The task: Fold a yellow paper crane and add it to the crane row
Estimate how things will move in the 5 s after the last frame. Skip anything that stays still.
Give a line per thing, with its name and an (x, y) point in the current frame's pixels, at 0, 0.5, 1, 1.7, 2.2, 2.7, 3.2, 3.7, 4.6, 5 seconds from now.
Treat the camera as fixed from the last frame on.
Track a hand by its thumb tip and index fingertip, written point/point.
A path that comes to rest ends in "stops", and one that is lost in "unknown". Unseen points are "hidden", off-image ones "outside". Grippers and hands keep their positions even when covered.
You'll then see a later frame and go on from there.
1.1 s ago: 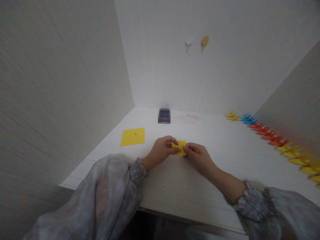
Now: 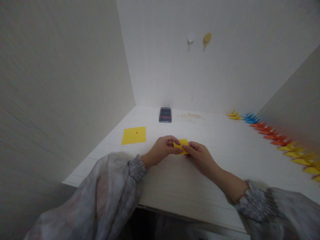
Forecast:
partly folded yellow origami paper: (181, 146) (181, 148) (183, 151) (185, 153) (187, 155) (182, 148) (179, 156) (178, 159) (178, 162) (179, 162)
left hand: (184, 152)/(180, 144) (182, 154)/(178, 147) (183, 156)/(180, 147) (182, 161)/(179, 146) (184, 156)/(180, 146) (183, 146)/(180, 142) (179, 151)/(178, 151) (174, 153)/(177, 152) (176, 159)/(178, 158) (175, 160)/(178, 159)
right hand: (183, 145)/(185, 152) (182, 152)/(183, 154) (187, 150)/(186, 156) (185, 151)/(185, 155) (186, 152)/(187, 155) (185, 145)/(184, 146) (182, 153)/(181, 154) (183, 154)/(179, 154) (183, 159)/(178, 160) (184, 158)/(180, 161)

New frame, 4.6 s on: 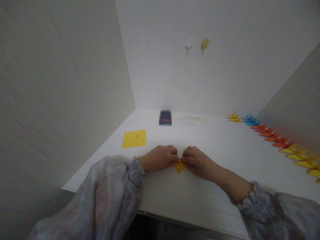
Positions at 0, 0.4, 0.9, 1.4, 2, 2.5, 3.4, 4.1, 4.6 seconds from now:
partly folded yellow origami paper: (179, 166) (180, 166) (182, 165) (182, 164) (183, 164) (183, 165) (181, 163) (183, 155) (179, 154)
left hand: (176, 163)/(178, 162) (175, 164)/(178, 163) (177, 161)/(178, 161) (177, 161)/(176, 163) (178, 161)/(174, 162) (179, 161)/(174, 163) (182, 159)/(179, 157) (184, 146)/(182, 151) (180, 146)/(179, 143)
right hand: (184, 162)/(179, 164) (185, 162)/(181, 165) (187, 161)/(184, 163) (186, 160)/(182, 162) (189, 160)/(186, 164) (187, 161)/(178, 161) (183, 153)/(183, 158) (188, 147)/(186, 147) (186, 156)/(184, 150)

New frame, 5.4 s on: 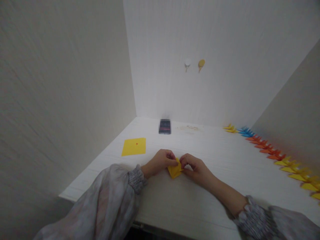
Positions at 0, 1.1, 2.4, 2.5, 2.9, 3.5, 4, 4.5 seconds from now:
partly folded yellow origami paper: (175, 169) (179, 170) (177, 170) (177, 170) (178, 168) (179, 163) stops
left hand: (178, 164)/(176, 161) (180, 170)/(183, 163) (179, 166)/(182, 165) (179, 166)/(182, 165) (181, 169)/(183, 163) (181, 172)/(186, 160) (184, 175)/(189, 162) (182, 177)/(187, 158)
right hand: (182, 169)/(183, 170) (182, 171)/(183, 171) (183, 175)/(179, 177) (183, 175)/(180, 177) (184, 172)/(180, 171) (187, 167)/(184, 166) (185, 166)/(182, 162) (184, 163)/(182, 162)

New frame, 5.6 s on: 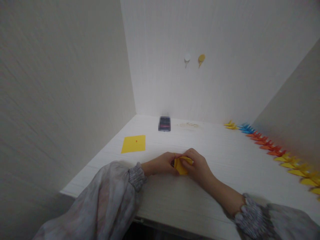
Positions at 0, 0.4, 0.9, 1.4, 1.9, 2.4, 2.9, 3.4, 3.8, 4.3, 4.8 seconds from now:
left hand: (180, 177)/(191, 163) (180, 179)/(191, 164) (181, 153)/(187, 159) (183, 156)/(187, 156) (183, 161)/(185, 155) (183, 168)/(185, 162) (184, 163)/(185, 166) (184, 166)/(185, 167) (184, 166)/(185, 167) (184, 165)/(185, 167) (183, 162)/(184, 164)
right hand: (184, 159)/(181, 160) (186, 161)/(182, 160) (183, 158)/(182, 159) (183, 158)/(183, 158) (184, 159)/(182, 157) (187, 159)/(186, 158) (185, 158)/(184, 156) (187, 156)/(185, 155) (188, 154)/(187, 152) (187, 154)/(186, 155) (182, 156)/(183, 157)

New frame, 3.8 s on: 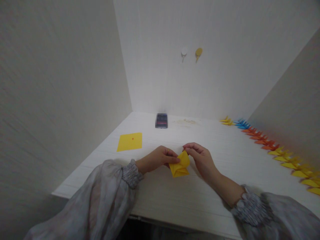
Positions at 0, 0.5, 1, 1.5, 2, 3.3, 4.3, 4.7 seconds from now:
right hand: (186, 149)/(184, 148) (184, 149)/(183, 151) (180, 151)/(180, 153) (181, 150)/(180, 154) (182, 149)/(181, 155) (179, 153)/(179, 156) (182, 150)/(180, 153) (183, 148)/(181, 152)

